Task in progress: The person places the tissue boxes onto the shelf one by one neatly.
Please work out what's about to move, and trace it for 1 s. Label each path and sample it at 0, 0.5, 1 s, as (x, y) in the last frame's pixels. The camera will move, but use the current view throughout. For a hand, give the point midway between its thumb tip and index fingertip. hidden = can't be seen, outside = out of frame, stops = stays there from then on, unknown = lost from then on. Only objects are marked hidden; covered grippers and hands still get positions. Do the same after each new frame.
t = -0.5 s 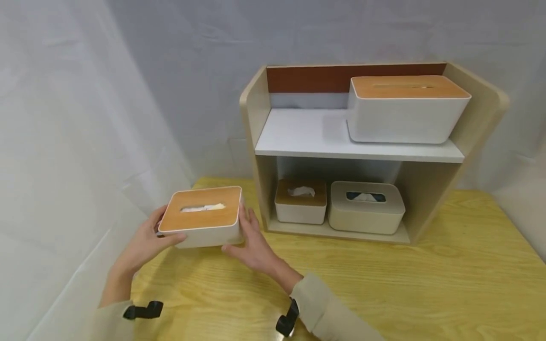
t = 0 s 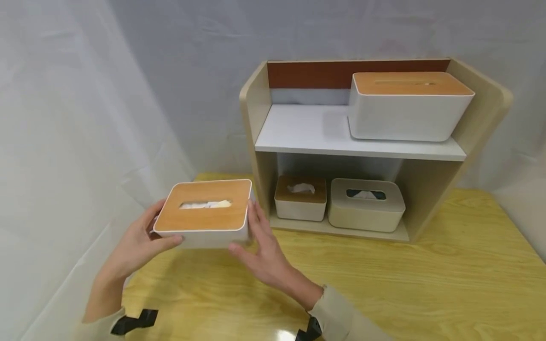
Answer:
white tissue box with wooden lid: (205, 213) (226, 208) (257, 192)
left hand: (173, 215) (184, 212) (206, 195)
right hand: (236, 220) (263, 219) (303, 201)

